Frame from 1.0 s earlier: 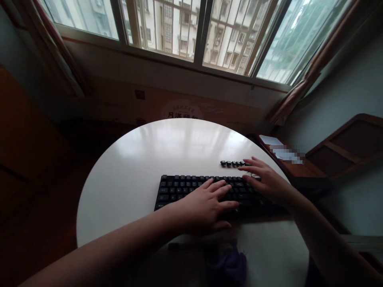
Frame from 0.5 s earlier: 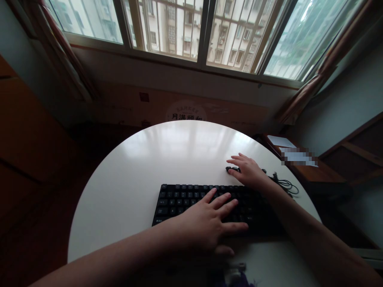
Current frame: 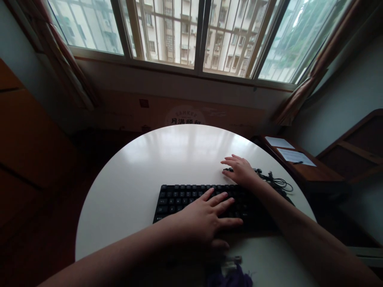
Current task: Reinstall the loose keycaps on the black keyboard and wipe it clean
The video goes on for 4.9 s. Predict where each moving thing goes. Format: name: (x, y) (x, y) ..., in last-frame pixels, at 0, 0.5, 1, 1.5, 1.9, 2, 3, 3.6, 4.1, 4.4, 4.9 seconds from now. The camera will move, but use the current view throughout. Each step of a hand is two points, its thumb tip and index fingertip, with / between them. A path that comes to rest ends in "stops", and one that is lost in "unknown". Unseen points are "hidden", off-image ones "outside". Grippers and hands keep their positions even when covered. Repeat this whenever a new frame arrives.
black keycap: (226, 171) (228, 166) (254, 215) (247, 221) (244, 221) (244, 220) (247, 219) stops
black keycap: (233, 169) (233, 169) (233, 169) (233, 169) (233, 169) (233, 169) (233, 169) (233, 169) (233, 169) (231, 166) (246, 153)
right hand: (224, 171)/(221, 164) (227, 171)/(224, 167) (259, 220)/(255, 212) (252, 225)/(247, 218) (253, 224)/(245, 219) (253, 225)/(246, 220) (278, 208)/(271, 195) (256, 177)/(249, 173) (233, 168)/(229, 161) (232, 169)/(228, 165) (244, 159)/(241, 153)

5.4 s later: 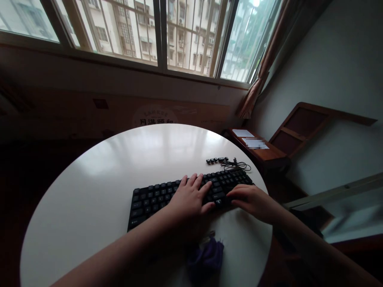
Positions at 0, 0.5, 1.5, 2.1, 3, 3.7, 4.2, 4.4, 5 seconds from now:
black keycap: (208, 162) (208, 162) (208, 162) (208, 162) (213, 154) (232, 197) stops
right hand: (233, 200)/(226, 197) (230, 201)/(222, 198) (238, 205)/(222, 198) (230, 172)/(218, 169) (215, 158)/(211, 155) (236, 201)/(230, 199) (234, 200)/(229, 200) (234, 203)/(227, 198) (234, 200)/(233, 203)

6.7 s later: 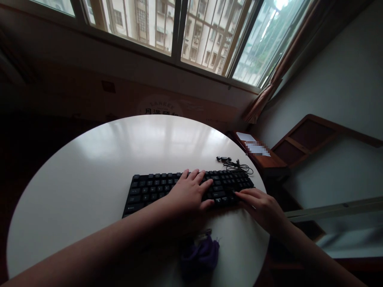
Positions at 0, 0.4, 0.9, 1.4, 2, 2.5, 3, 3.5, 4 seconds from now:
right hand: (242, 201)/(235, 194) (242, 200)/(234, 193) (243, 202)/(234, 194) (242, 201)/(236, 198) (245, 209)/(239, 193) (244, 192)/(236, 185) (220, 161)/(216, 156) (227, 153)/(222, 148) (219, 158)/(213, 154)

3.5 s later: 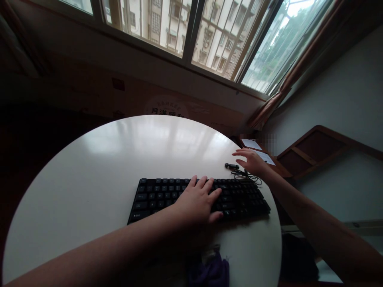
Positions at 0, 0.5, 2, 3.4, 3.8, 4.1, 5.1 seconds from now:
black keycap: (227, 166) (225, 163) (254, 209) (257, 203) (252, 208) stops
right hand: (236, 160)/(231, 155) (227, 164)/(221, 159) (255, 211)/(253, 206) (258, 208)/(253, 197) (254, 212)/(251, 208) (254, 213)/(252, 215) (232, 166)/(228, 164)

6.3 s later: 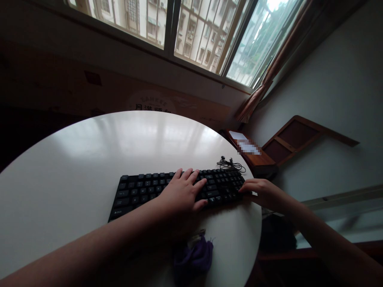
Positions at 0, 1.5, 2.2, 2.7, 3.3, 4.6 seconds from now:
black keycap: (223, 158) (223, 158) (223, 158) (224, 155) (251, 190) (245, 192)
right hand: (244, 195)/(239, 195) (254, 196)/(243, 194) (228, 157)/(225, 154) (225, 159)/(222, 157) (254, 191)/(248, 189) (247, 204)/(242, 187)

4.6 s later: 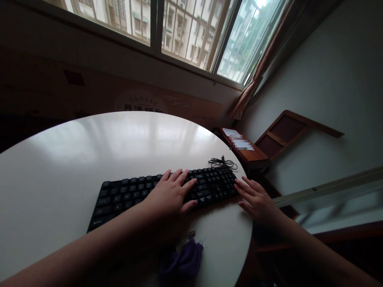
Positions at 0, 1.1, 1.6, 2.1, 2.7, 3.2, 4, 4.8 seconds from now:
purple cloth: (182, 261) (185, 271) (238, 209) (226, 185) (108, 180) (94, 198) hidden (86, 227)
left hand: (195, 202)/(196, 180) (195, 202)/(194, 178) (194, 201)/(193, 178) (174, 174)/(174, 158) (109, 177)/(98, 183) (97, 195)/(106, 191) (99, 198)/(105, 192) (104, 196)/(110, 191)
right hand: (239, 202)/(233, 186) (212, 264)/(202, 267) (246, 207)/(238, 196) (234, 187)/(231, 181) (109, 187)/(108, 186) (99, 212)/(86, 203) unknown

